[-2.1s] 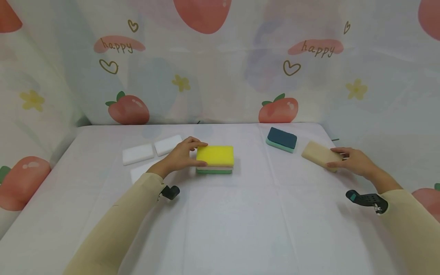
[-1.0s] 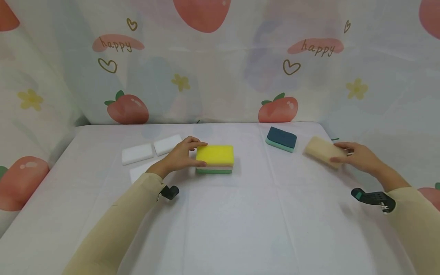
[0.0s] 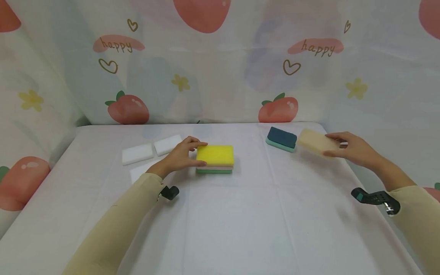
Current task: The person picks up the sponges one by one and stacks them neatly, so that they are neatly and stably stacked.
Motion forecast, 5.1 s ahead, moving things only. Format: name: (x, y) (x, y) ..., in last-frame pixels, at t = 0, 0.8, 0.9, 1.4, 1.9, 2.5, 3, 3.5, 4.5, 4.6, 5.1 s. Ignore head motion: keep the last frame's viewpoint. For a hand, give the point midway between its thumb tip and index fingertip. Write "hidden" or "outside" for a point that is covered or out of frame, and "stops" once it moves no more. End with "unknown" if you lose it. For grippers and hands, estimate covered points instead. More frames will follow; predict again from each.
beige sponge: (318, 143) (302, 139) (300, 139) (290, 138) (282, 137) (272, 135) (263, 135) (254, 137) (238, 139) (237, 139) (231, 140)
right hand: (331, 144) (316, 141) (314, 141) (305, 141) (297, 139) (287, 137) (278, 136) (270, 137) (253, 139) (252, 140) (246, 140)

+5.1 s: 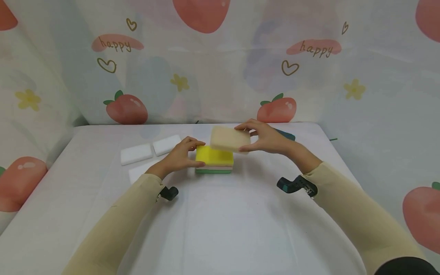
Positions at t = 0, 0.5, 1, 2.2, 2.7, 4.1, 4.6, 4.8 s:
beige sponge: (230, 140) (225, 141) (220, 142) (215, 148) stops
right hand: (245, 140) (239, 142) (234, 143) (229, 147) stops

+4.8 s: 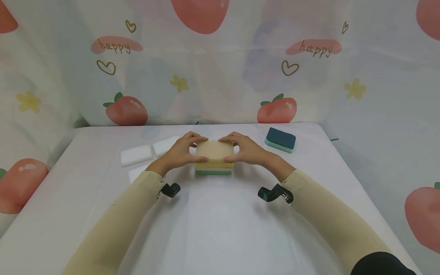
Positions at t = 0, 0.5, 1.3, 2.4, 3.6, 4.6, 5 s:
blue and green scouring sponge: (280, 140) (280, 140) (280, 140) (280, 139) (280, 140) (275, 138) (269, 136)
right hand: (228, 151) (230, 151) (249, 144) (289, 136) (290, 138) (283, 136) (278, 135)

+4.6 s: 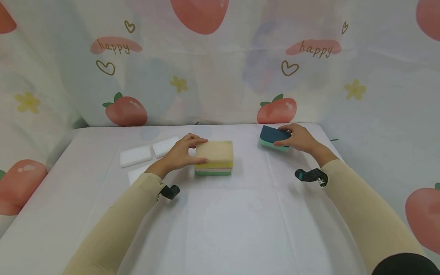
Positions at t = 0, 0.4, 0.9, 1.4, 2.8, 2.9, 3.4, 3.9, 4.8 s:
blue and green scouring sponge: (275, 138) (269, 136) (262, 135) (255, 135) (229, 136) (228, 136) (220, 139) (215, 142) (214, 144)
right hand: (283, 136) (278, 136) (271, 135) (264, 135) (239, 136) (237, 137) (230, 139) (225, 141) (223, 144)

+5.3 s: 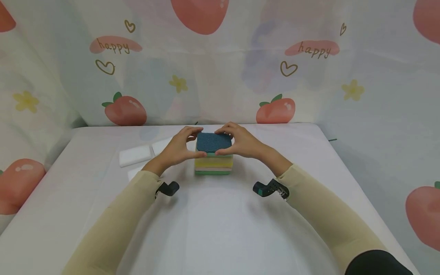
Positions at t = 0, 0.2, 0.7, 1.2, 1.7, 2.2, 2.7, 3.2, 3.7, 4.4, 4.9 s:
white sponge: (134, 173) (134, 173) (134, 173) (134, 173) (134, 173) (134, 173) (147, 173) (147, 173) (147, 174) (145, 172) (144, 169)
left hand: (213, 142) (215, 142) (214, 143) (213, 143) (185, 149) (149, 167) (146, 177) (147, 177) (147, 178) (145, 176) (144, 172)

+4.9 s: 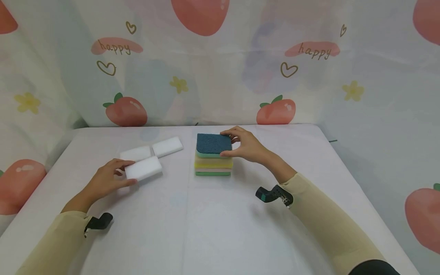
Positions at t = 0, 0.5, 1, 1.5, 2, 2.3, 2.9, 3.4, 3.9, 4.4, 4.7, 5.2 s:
white sponge: (143, 169) (142, 166) (146, 161) (155, 153) (160, 148) (163, 146) (169, 141) (173, 140) (180, 139) (187, 138) (191, 138) (196, 139)
left hand: (144, 172) (144, 168) (148, 163) (156, 155) (160, 150) (163, 148) (167, 144) (172, 141) (178, 140) (185, 140) (189, 140) (194, 139)

